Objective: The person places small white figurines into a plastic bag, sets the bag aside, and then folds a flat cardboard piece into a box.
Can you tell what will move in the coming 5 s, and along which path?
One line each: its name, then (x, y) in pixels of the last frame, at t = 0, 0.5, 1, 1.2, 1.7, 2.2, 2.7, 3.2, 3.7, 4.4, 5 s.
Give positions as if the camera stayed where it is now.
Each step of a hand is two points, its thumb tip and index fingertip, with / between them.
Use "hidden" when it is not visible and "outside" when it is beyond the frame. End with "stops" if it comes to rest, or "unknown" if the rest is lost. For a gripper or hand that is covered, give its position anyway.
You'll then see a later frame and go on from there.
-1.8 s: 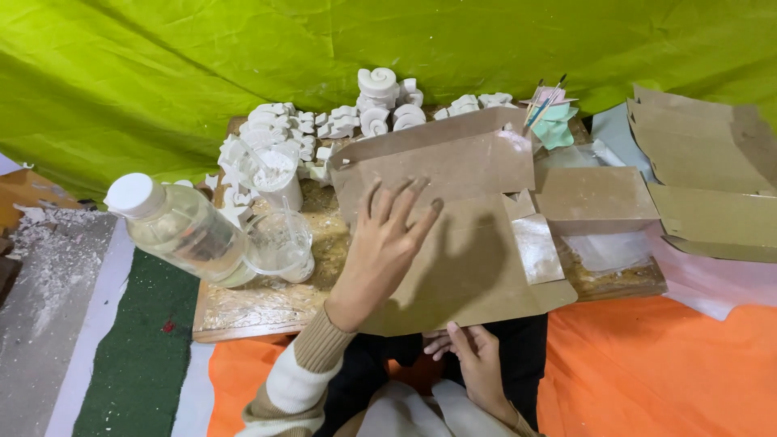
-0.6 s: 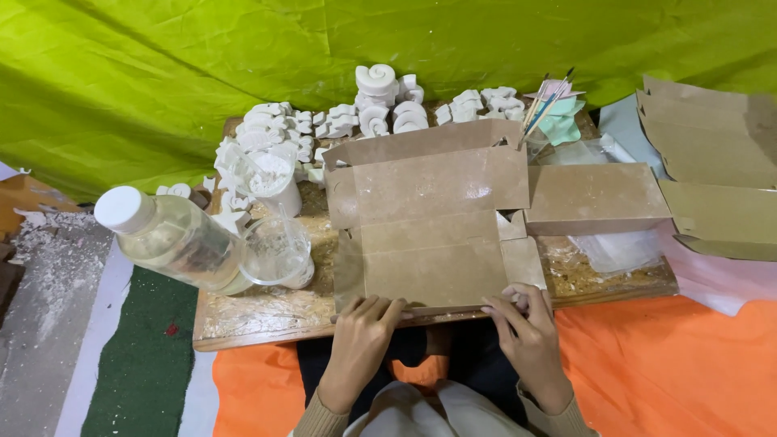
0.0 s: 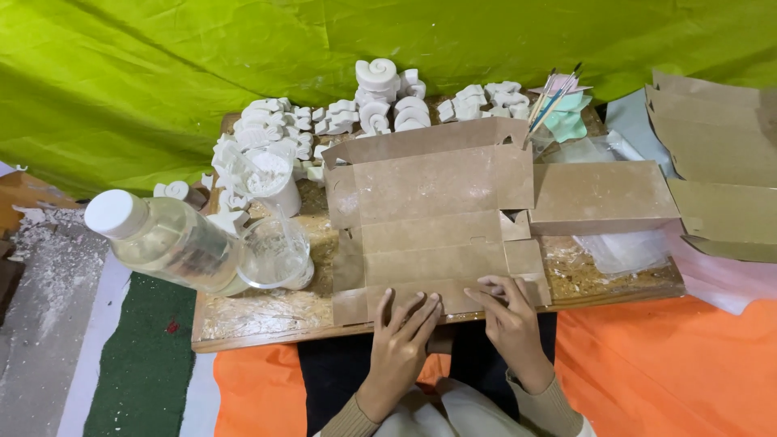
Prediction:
left hand: (431, 327)/(439, 301) (428, 344)/(439, 301) (406, 344)/(397, 307) (398, 341)/(397, 310) (394, 316)/(388, 290) (424, 312)/(430, 286) (431, 310)/(433, 292) (433, 307)/(435, 293) (433, 307)/(435, 296) (388, 317)/(393, 306) (354, 315)/(343, 289)
right hand: (485, 303)/(467, 291) (465, 311)/(445, 304) (432, 339)/(415, 311) (441, 341)/(417, 312) (482, 312)/(482, 292) (464, 317)/(464, 292) (453, 307)/(452, 300) (470, 304)/(465, 296) (488, 297)/(483, 293) (511, 299)/(506, 299) (536, 306)/(592, 282)

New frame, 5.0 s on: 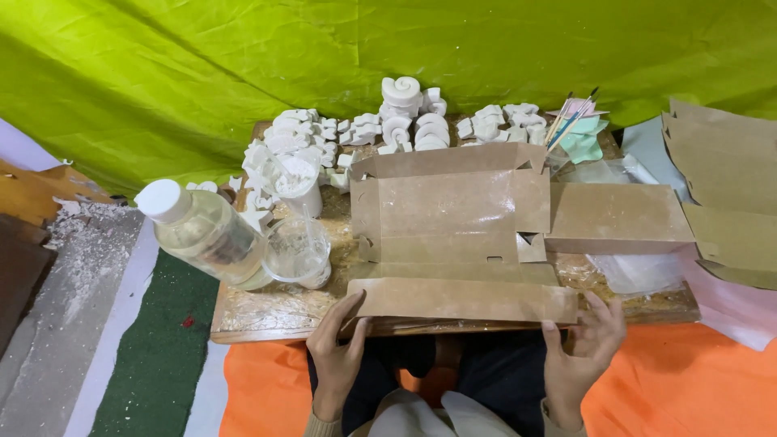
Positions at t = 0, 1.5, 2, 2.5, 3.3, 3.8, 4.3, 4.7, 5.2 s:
flat brown cardboard box blank: (449, 243) (454, 239) (453, 226) (440, 234) (441, 237) stops
left hand: (368, 320)/(358, 294) (455, 367)/(472, 346) (495, 335)/(510, 311) (481, 324)/(489, 315) (502, 290)/(510, 283) (503, 330)/(513, 298) (503, 333)/(514, 297) (470, 341)/(485, 303) (456, 339)/(478, 306)
right hand: (545, 322)/(602, 300) (541, 296)/(586, 247) (565, 265)/(551, 257) (557, 263)/(566, 239) (546, 299)/(553, 286) (541, 295)/(551, 282) (539, 307)/(529, 294) (520, 329)/(505, 300) (514, 336)/(502, 304)

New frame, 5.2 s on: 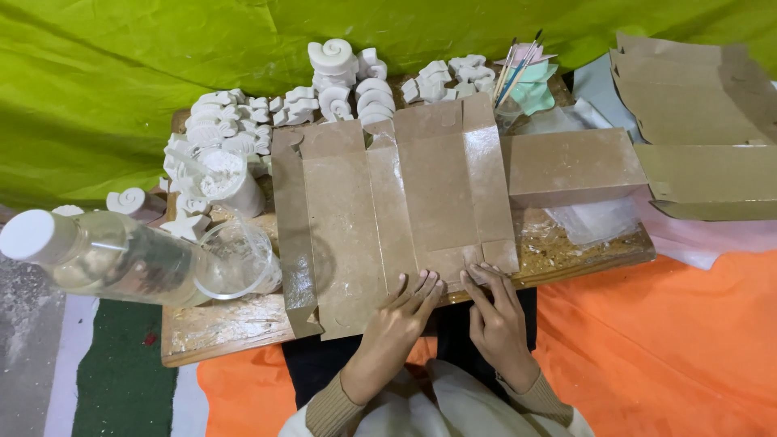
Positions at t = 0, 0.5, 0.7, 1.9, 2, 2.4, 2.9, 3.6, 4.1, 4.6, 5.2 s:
left hand: (419, 316)/(437, 279) (395, 277)/(393, 249) (395, 284)/(399, 264) (404, 322)/(423, 290) (402, 321)/(420, 290) (365, 317)/(367, 298) (380, 321)/(385, 304) (372, 310)/(374, 301) (322, 335)/(322, 319) (320, 332)/(322, 321) (387, 339)/(390, 307)
right hand: (477, 304)/(462, 273) (424, 311)/(427, 265) (423, 311)/(427, 264) (415, 325)/(396, 286) (416, 323)/(397, 284) (405, 320)/(399, 283) (429, 309)/(421, 292) (403, 316)/(391, 293) (383, 316)/(375, 296) (376, 319)/(362, 297) (403, 318)/(396, 299)

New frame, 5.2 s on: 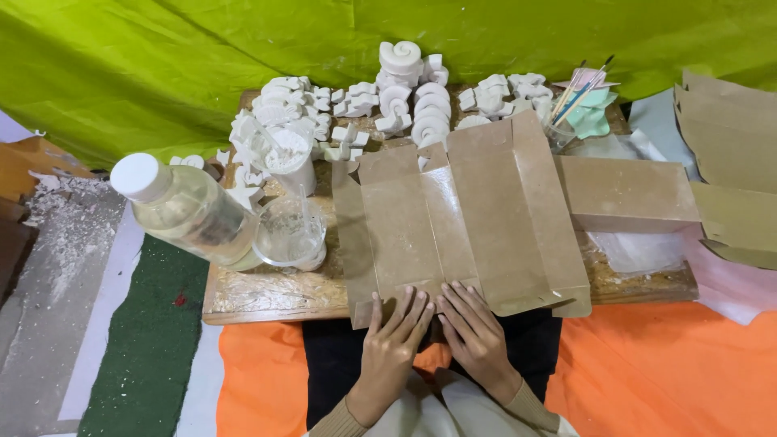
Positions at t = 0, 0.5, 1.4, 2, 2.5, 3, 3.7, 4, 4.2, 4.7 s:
flat brown cardboard box blank: (449, 227) (451, 226) (470, 230) (518, 242) (491, 255) (500, 227) (456, 214) (460, 216) (462, 214) (467, 227)
left hand: (423, 333)/(432, 302) (423, 325)/(431, 296) (400, 360)/(401, 346) (379, 267)/(396, 241) (389, 229)/(394, 213) (409, 226)/(419, 212) (409, 270)/(407, 262) (414, 280)/(418, 272) (426, 287)/(426, 274) (388, 336)/(381, 325)
right hand: (443, 315)/(439, 295) (450, 331)/(442, 309) (488, 309)/(502, 294) (600, 284)/(602, 280) (565, 232)/(553, 232) (660, 297)/(602, 266) (562, 240)/(577, 197) (584, 273)/(602, 263) (464, 306)/(480, 267) (449, 297)/(455, 285)

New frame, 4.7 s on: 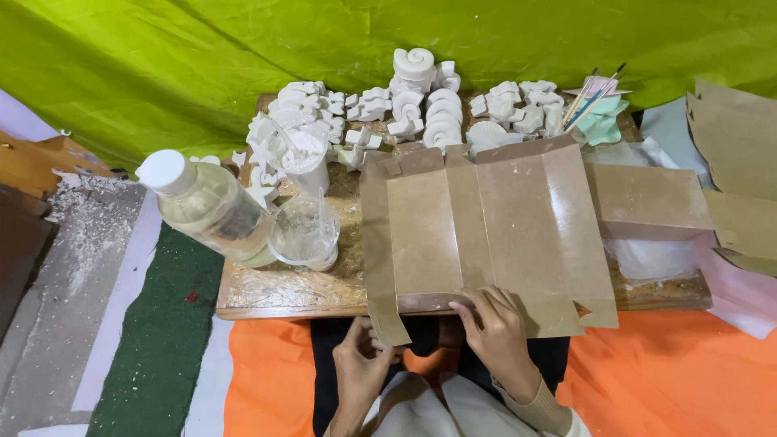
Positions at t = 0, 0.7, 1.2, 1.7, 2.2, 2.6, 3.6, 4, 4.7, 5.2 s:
left hand: (393, 343)/(386, 332) (378, 298)/(363, 315) (377, 300)/(374, 294) (422, 331)/(424, 309) (420, 334)/(422, 308) (415, 330)/(417, 305) (464, 336)/(466, 302) (466, 334)/(475, 306) (465, 321)/(473, 296) (464, 307)/(467, 287)
right hand: (454, 305)/(459, 293) (438, 318)/(420, 301) (429, 326)/(417, 300) (436, 331)/(424, 309) (443, 327)/(435, 306) (477, 333)/(469, 316) (475, 301)/(481, 284) (481, 342)/(486, 313) (485, 357)/(493, 312) (531, 323)/(520, 302)

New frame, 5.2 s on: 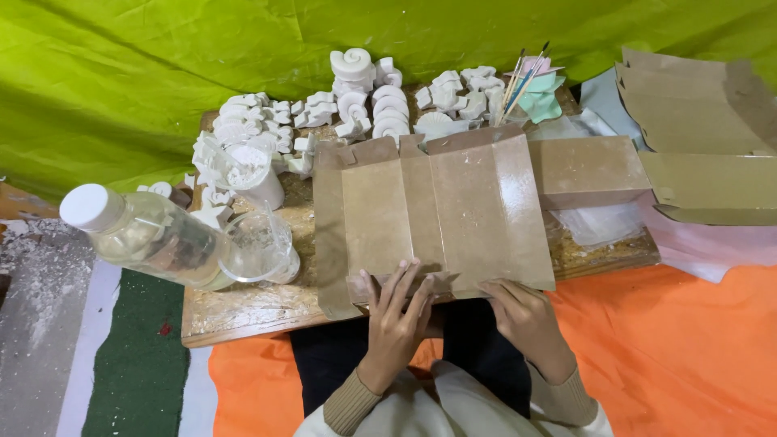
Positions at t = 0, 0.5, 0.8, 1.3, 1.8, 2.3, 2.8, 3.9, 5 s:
flat brown cardboard box blank: (424, 220) (422, 223) (422, 221) (425, 223) (425, 220) (428, 223) (430, 225) (423, 227) (407, 232)
left hand: (431, 295)/(430, 274) (463, 305)/(467, 286) (466, 301)/(467, 282) (481, 300)/(479, 276) (484, 298)/(486, 269) (499, 325)/(513, 321) (526, 306)/(537, 275) (515, 303)/(521, 275) (371, 321)/(376, 304)
right hand: (497, 301)/(483, 283) (479, 275)/(477, 251) (476, 274)/(481, 248) (501, 277)/(527, 242) (504, 277)/(542, 240) (544, 290)/(540, 275) (539, 278)/(556, 267) (535, 275)/(552, 260) (513, 291)/(512, 283)

